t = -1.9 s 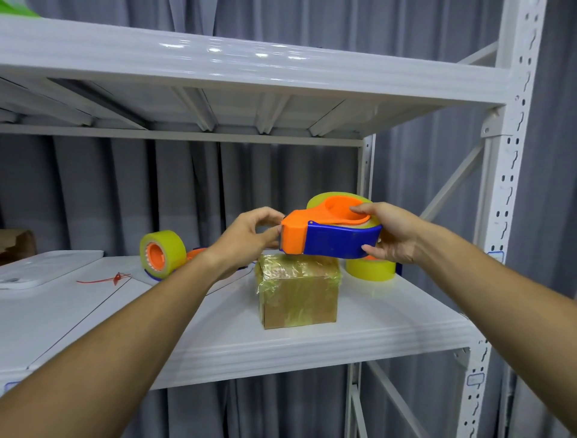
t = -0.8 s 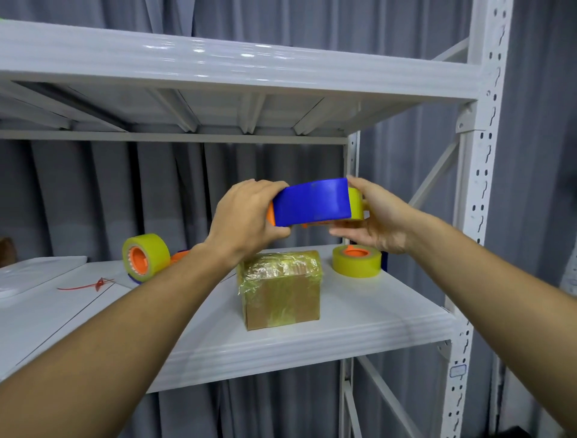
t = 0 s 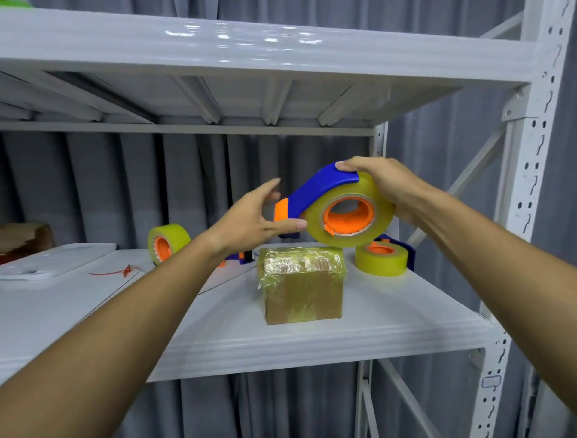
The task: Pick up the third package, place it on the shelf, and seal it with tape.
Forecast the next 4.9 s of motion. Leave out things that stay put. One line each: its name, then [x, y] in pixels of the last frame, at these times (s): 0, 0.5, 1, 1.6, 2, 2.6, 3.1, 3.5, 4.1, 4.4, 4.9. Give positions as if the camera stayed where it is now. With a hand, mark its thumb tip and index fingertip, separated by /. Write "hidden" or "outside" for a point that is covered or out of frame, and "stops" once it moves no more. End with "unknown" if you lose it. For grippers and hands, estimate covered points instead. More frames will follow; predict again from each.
blue and orange tape dispenser with yellow tape: [337, 206] [333, 211] [317, 225] [313, 229] [313, 229] [323, 230] [328, 231] [326, 232] [337, 232] [369, 236] [371, 239]
small taped cardboard box: [302, 285] [304, 290] [303, 291] [303, 291] [304, 291] [307, 292] [309, 292] stops
left hand: [302, 225]/[282, 182] [281, 260]/[280, 258] [282, 262]/[271, 256] [265, 256]/[270, 261] [273, 255]/[273, 258] [277, 262]/[274, 253] [273, 262]/[282, 256] [279, 269]/[280, 255] [283, 260]/[281, 247] [276, 262]/[280, 250] [292, 251]/[293, 256]
right hand: [334, 164]/[336, 177] [339, 167]/[336, 183] [316, 182]/[313, 197] [313, 184]/[311, 202] [314, 184]/[312, 202] [315, 186]/[320, 200] [323, 184]/[327, 201] [318, 185]/[326, 201] [328, 184]/[337, 201] [363, 189]/[365, 207] [370, 192]/[366, 210]

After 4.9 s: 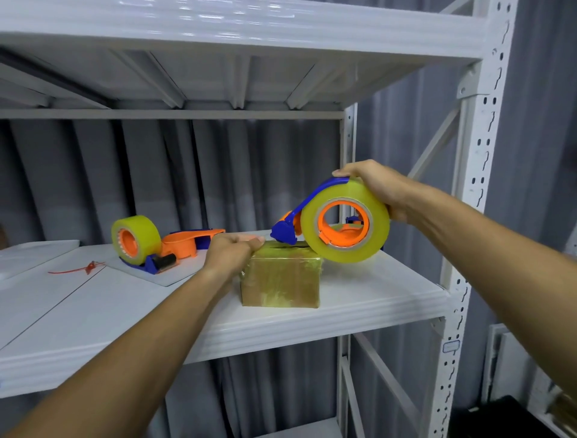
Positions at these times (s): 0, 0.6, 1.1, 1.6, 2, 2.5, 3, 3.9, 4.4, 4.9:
blue and orange tape dispenser with yellow tape: [336, 219] [338, 222] [333, 219] [332, 221] [332, 222] [340, 225] [384, 234] [409, 261] [410, 264] [394, 237]
small taped cardboard box: [281, 275] [284, 277] [284, 278] [283, 277] [285, 278] [287, 277] [292, 274] stops
left hand: [261, 236]/[262, 241] [268, 244]/[272, 236] [281, 268]/[278, 242] [289, 273]/[282, 242] [289, 270]/[281, 243] [287, 270]/[281, 242] [291, 269]/[283, 245] [327, 244]/[299, 247] [328, 250]/[332, 238] [323, 247]/[335, 242]
right hand: [333, 173]/[331, 192] [336, 173]/[333, 194] [322, 164]/[327, 185] [323, 170]/[331, 190] [324, 170]/[331, 192] [331, 174]/[336, 196] [379, 182]/[375, 205] [408, 208]/[399, 230] [394, 209]/[399, 232] [357, 191]/[371, 210]

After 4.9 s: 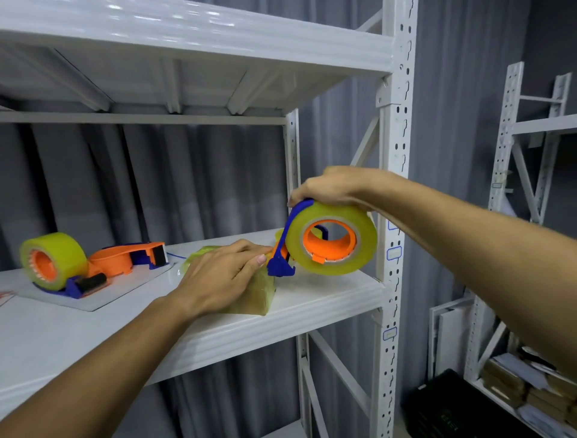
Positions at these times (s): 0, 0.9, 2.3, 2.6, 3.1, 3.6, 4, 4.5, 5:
blue and orange tape dispenser with yellow tape: [325, 238] [329, 252] [350, 234] [335, 232] [308, 227] [287, 222] [278, 219] [277, 228] [298, 228]
small taped cardboard box: [234, 283] [235, 282] [245, 282] [247, 285] [228, 278] stops
left hand: [260, 252]/[275, 246] [264, 256]/[274, 248] [265, 264]/[268, 258] [262, 268]/[251, 252] [217, 228]/[227, 227] [227, 242]/[243, 240] [216, 237]/[229, 236] [207, 240]/[216, 248] [208, 230]/[204, 247]
right hand: [289, 194]/[302, 212] [305, 217]/[312, 231] [332, 193]/[352, 218] [325, 186]/[333, 212] [309, 180]/[309, 205] [298, 177]/[292, 201] [290, 179]/[283, 200] [285, 196]/[281, 214] [310, 194]/[305, 211]

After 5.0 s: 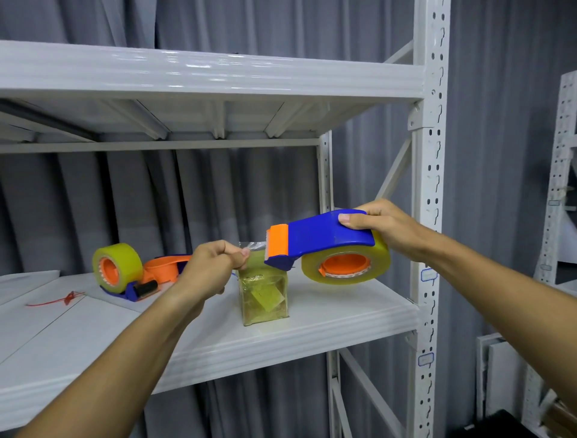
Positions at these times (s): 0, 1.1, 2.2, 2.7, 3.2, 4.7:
blue and orange tape dispenser with yellow tape: [330, 247] [336, 254] [335, 261] [335, 262] [343, 261] [324, 258]
left hand: [247, 246]/[244, 261] [243, 270]/[222, 263] [244, 273]/[256, 268] [273, 272]/[282, 257] [272, 272]/[276, 263] [273, 272]/[279, 266]
right hand: [341, 216]/[336, 231] [330, 225]/[330, 238] [327, 230]/[330, 244] [329, 230]/[334, 247] [340, 232]/[346, 250] [286, 232]/[309, 229]

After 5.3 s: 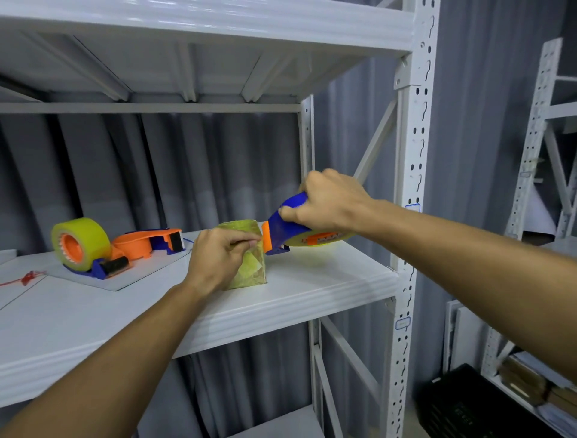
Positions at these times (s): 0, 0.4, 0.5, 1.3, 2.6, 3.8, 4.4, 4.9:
blue and orange tape dispenser with yellow tape: [302, 228] [309, 231] [310, 231] [308, 231] [339, 227] [328, 230] [311, 223] [302, 220]
left hand: [252, 242]/[256, 235] [251, 242]/[256, 236] [251, 241]/[257, 235] [253, 241]/[258, 237] [253, 244]/[256, 230] [229, 257]/[240, 243] [249, 228]/[259, 225] [242, 226]/[245, 231]
right hand: [282, 207]/[310, 208] [282, 202]/[309, 206] [287, 205]/[313, 212] [272, 200]/[292, 200] [332, 190]/[347, 217] [329, 188]/[333, 214] [316, 181]/[317, 207] [312, 180]/[311, 206]

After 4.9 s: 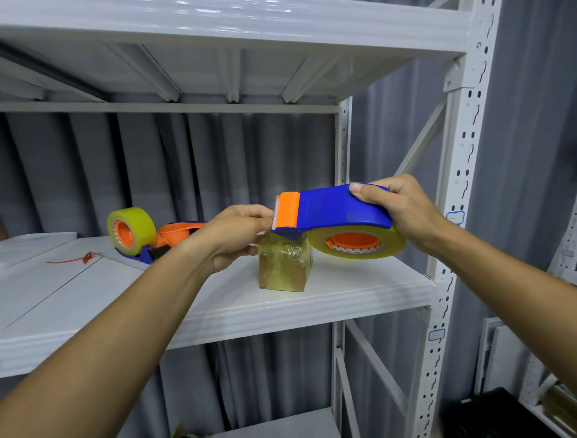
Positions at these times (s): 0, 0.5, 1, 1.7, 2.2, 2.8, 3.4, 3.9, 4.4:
blue and orange tape dispenser with yellow tape: [341, 221] [350, 233] [366, 240] [362, 242] [360, 244] [364, 244] [379, 247] [345, 233] [343, 238]
left hand: [281, 223]/[284, 228] [261, 220]/[262, 232] [257, 234]/[258, 248] [261, 245]/[279, 232] [269, 243]/[279, 231] [291, 245]/[296, 234] [295, 243]/[299, 236] [292, 240]/[298, 237] [284, 239]/[286, 236]
right hand: [354, 182]/[351, 208] [358, 199]/[360, 223] [373, 203]/[372, 227] [361, 202]/[364, 227] [360, 203]/[363, 225] [363, 208]/[364, 229] [352, 211]/[380, 230] [304, 201]/[324, 199] [307, 201]/[327, 205]

